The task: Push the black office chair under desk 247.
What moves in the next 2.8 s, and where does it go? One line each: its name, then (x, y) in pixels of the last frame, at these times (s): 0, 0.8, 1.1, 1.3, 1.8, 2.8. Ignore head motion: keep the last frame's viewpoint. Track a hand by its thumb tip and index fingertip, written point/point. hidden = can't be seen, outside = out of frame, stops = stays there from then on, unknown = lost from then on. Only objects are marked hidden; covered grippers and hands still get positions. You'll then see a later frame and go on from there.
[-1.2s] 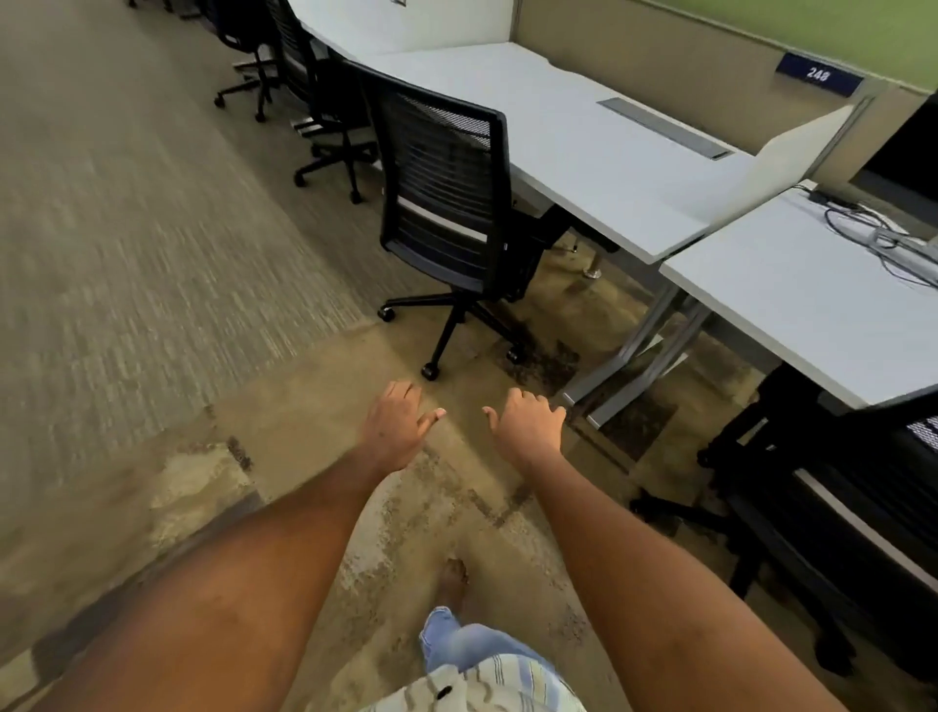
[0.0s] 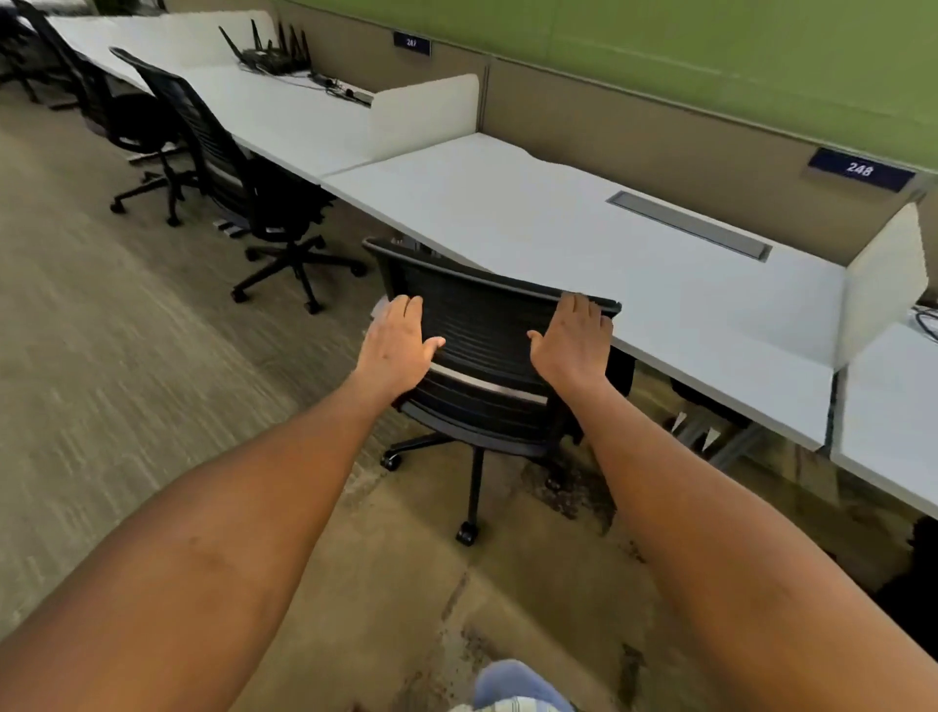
black mesh office chair: (484, 370) (474, 360) (457, 352) (459, 346) (471, 336) (484, 321)
left hand: (439, 336)/(414, 296) (416, 267)/(419, 251) (403, 230)/(407, 231) (401, 224)/(408, 225) (404, 237)/(423, 218) (423, 227)/(440, 208)
right hand: (532, 331)/(566, 302) (512, 310)/(531, 296) (498, 287)/(502, 283) (492, 277)/(495, 278) (513, 279)/(513, 267) (529, 261)/(529, 248)

